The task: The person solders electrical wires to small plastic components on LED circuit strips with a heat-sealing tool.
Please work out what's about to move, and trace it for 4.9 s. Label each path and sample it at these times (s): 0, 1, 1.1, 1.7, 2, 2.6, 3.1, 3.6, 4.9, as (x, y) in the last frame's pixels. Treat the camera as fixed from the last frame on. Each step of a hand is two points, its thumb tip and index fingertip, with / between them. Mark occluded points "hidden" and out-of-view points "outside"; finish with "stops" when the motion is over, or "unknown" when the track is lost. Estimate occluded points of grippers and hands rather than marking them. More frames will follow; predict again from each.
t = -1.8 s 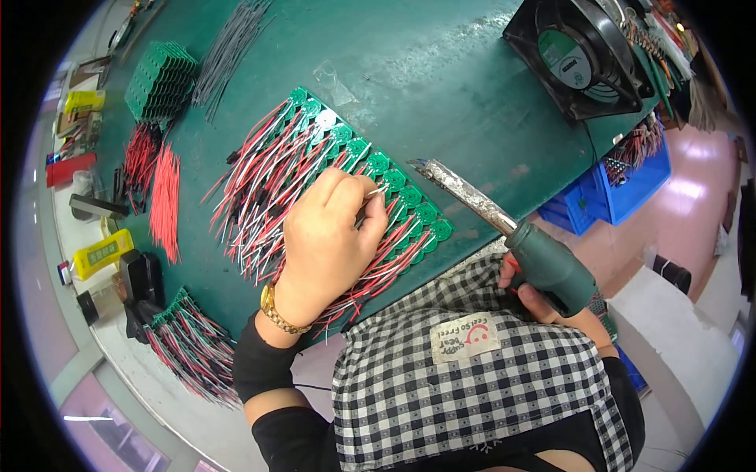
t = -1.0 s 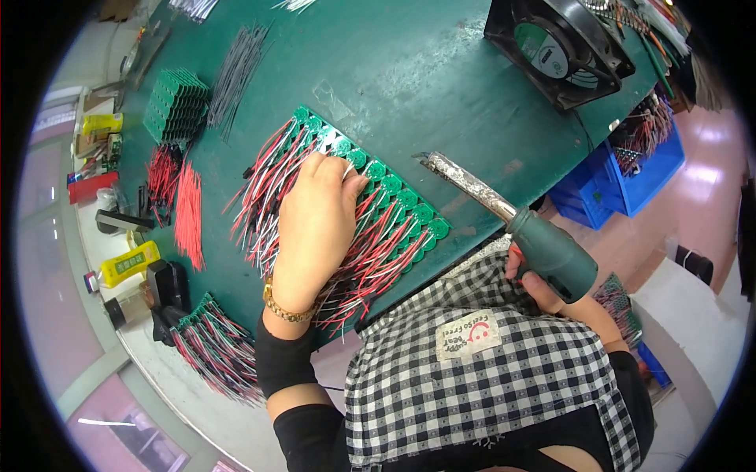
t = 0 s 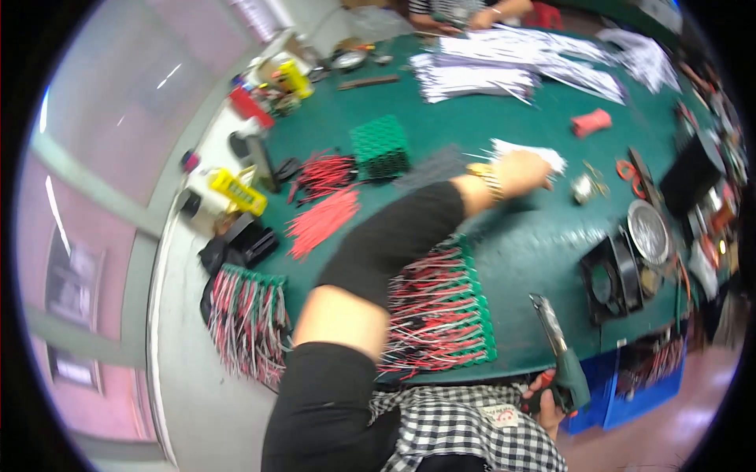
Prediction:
green soldering gun: (567, 366) (564, 268) (560, 264) (565, 263) (551, 262) (528, 297) (534, 296) (547, 279) (533, 296)
red and black connector wire: hidden (336, 154) (335, 152) (363, 115) (454, 185) (458, 204) stops
left hand: (544, 188)/(532, 174) (338, 167)/(339, 161) (336, 160)/(336, 157) (344, 129)/(349, 125) (439, 229)/(440, 225) (453, 246)/(452, 242) stops
right hand: (542, 393)/(547, 371) (555, 301)/(548, 286) (553, 297)/(545, 284) (553, 298)/(546, 281) (541, 301)/(536, 279) (516, 331)/(513, 324) (518, 331)/(515, 323) (530, 310)/(527, 295) (518, 324)/(515, 318)

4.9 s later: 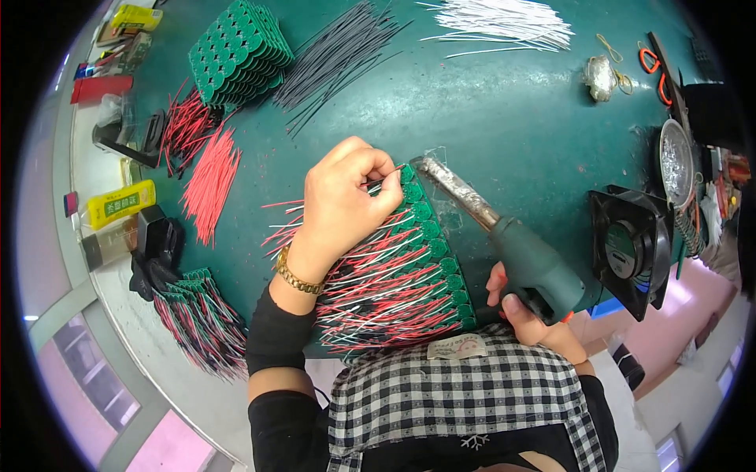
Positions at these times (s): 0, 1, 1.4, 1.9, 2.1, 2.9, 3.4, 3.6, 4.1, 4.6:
green soldering gun: (520, 245) (545, 230) (538, 227) (539, 230) (540, 236) (537, 258) (535, 257) (541, 257) (541, 261) (527, 260)
red and black connector wire: (373, 183) (314, 214) (314, 214) (314, 214) (314, 214) hidden hidden hidden hidden hidden
red and black connector wire: hidden (174, 113) (150, 125) (130, 141) (327, 145) (393, 171) (394, 169) (395, 169) (395, 170) (386, 193)
left hand: (390, 176)/(385, 174) (204, 113)/(197, 111) (141, 123)/(145, 123) (101, 140)/(108, 135) (330, 146)/(326, 145) (384, 189)/(388, 183) (387, 190)/(389, 184) (380, 186)/(391, 178) (396, 189)/(400, 185) (397, 190)/(392, 188)
right hand: (496, 302)/(493, 270) (524, 285)/(520, 240) (518, 282)/(514, 241) (518, 283)/(516, 243) (517, 288)/(513, 250) (510, 312)/(499, 280) (510, 311)/(501, 279) (512, 310)/(503, 277) (518, 318)/(502, 275) (510, 321)/(500, 281)

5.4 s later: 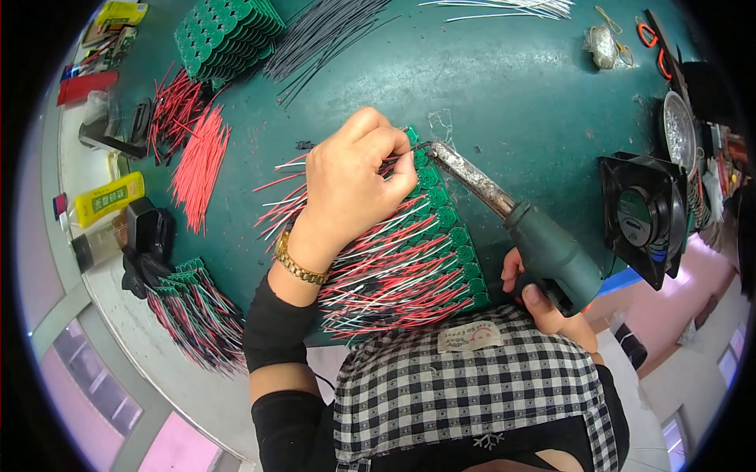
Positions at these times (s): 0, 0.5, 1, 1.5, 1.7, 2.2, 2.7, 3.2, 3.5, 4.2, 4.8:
green soldering gun: (535, 232) (540, 229) (578, 211) (547, 236) (540, 239) (535, 237) (578, 207) (576, 198) (569, 194) (560, 211) (567, 206)
red and black connector wire: (390, 162) (390, 161) (390, 162) (388, 169) (390, 171) (388, 165) (396, 167) (373, 161) (361, 159) (361, 159) hidden
red and black connector wire: hidden hidden hidden hidden hidden hidden hidden hidden hidden (150, 73) (382, 190)
left hand: (400, 154)/(398, 152) (401, 154)/(398, 154) (404, 154)/(400, 155) (398, 160)/(398, 156) (397, 162)/(399, 158) (403, 160)/(398, 161) (400, 159)/(399, 157) (418, 157)/(409, 159) (220, 112)/(219, 102) (155, 91)/(152, 87) (394, 182)/(390, 183)
right hand: (514, 288)/(505, 274) (520, 286)/(509, 263) (566, 279)/(533, 227) (526, 291)/(516, 262) (519, 291)/(513, 278) (515, 292)/(509, 283) (564, 275)/(537, 216) (562, 253)/(545, 205) (557, 252)/(542, 205) (542, 268)/(527, 221) (549, 274)/(531, 224)

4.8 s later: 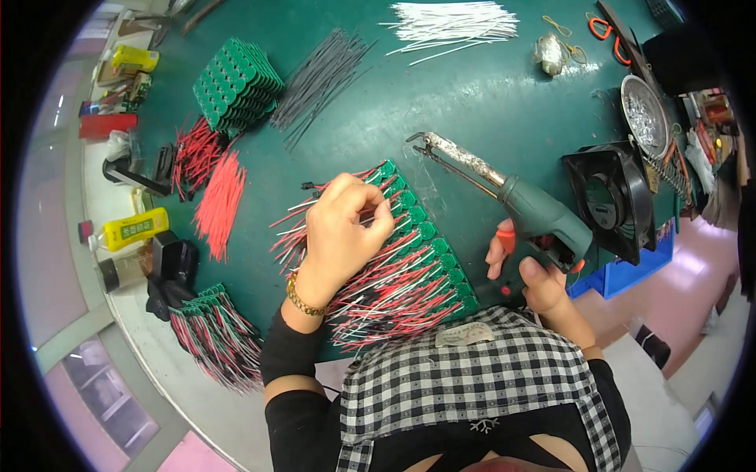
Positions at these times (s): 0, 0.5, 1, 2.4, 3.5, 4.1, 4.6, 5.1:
green soldering gun: (529, 203) (521, 247) (518, 253) (528, 259) (542, 197) (519, 207) (545, 206) (528, 263)
red and black connector wire: (371, 212) (380, 212) (383, 211) (386, 216) (391, 199) (365, 210) hidden hidden
red and black connector wire: hidden hidden hidden hidden hidden (175, 149) (390, 216) (390, 226)
left hand: (380, 205)/(376, 206) (385, 205)/(381, 206) (385, 207)/(381, 208) (388, 209)/(385, 210) (367, 198)/(361, 194) (181, 156)/(182, 155) (389, 219)/(385, 216) (391, 220)/(388, 223)
right hand: (520, 265)/(500, 225) (509, 296)/(501, 286) (510, 303)/(502, 293) (515, 304)/(505, 295) (537, 247)/(516, 214) (515, 260)/(496, 226) (526, 265)/(514, 223) (508, 302)/(507, 300)

